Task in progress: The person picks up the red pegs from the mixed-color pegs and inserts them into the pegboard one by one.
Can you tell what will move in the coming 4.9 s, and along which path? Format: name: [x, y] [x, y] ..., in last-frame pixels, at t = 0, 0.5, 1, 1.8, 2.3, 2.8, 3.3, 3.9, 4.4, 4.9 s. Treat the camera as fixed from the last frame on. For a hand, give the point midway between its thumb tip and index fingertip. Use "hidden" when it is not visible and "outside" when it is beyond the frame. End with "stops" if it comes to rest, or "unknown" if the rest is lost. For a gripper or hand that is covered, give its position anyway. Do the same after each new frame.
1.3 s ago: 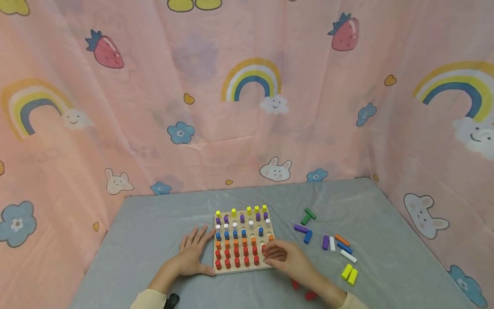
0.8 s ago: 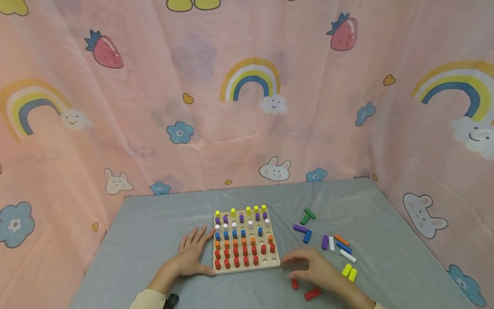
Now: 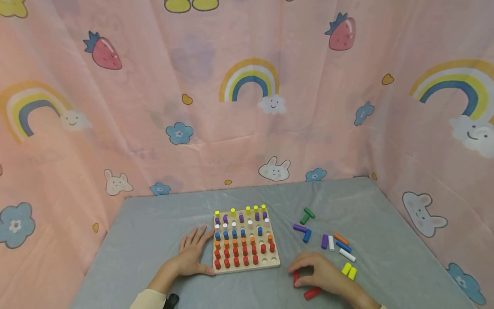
red peg: [296, 278] [306, 263] [304, 262] [305, 263] [304, 262] [299, 259] [291, 255] [283, 253] [279, 254] [276, 253]
right hand: [297, 275] [300, 264] [302, 261] [304, 262] [304, 261] [298, 259] [291, 256] [283, 254] [280, 255] [278, 254]

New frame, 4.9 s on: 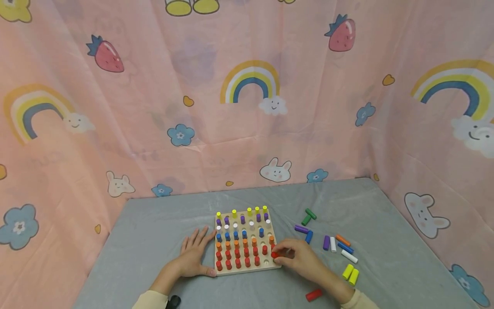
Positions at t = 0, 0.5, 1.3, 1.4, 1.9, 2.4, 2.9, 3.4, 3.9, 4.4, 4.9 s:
red peg: [277, 254] [275, 254] [268, 257] stops
right hand: [279, 256] [277, 256] [272, 257] [272, 258] [272, 258] [271, 258] [276, 256] [289, 260] [301, 268] [307, 279] [311, 288]

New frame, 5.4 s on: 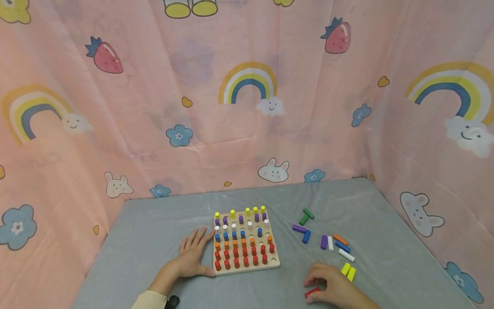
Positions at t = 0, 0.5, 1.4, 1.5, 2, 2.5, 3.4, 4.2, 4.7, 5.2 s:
red peg: [313, 293] [312, 289] [302, 271] [301, 270] [297, 263] [295, 253] [296, 257] [292, 254] [286, 252] [281, 252]
right hand: [311, 290] [311, 288] [302, 274] [302, 273] [298, 266] [296, 258] [296, 259] [291, 257] [287, 254] [282, 253]

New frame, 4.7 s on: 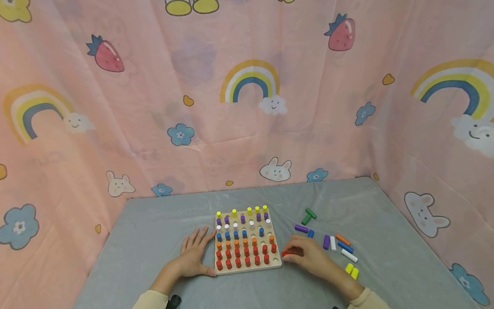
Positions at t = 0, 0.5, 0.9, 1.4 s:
red peg: [288, 252] [283, 252] [280, 251] [278, 250]
right hand: [289, 255] [284, 253] [282, 253] [279, 252]

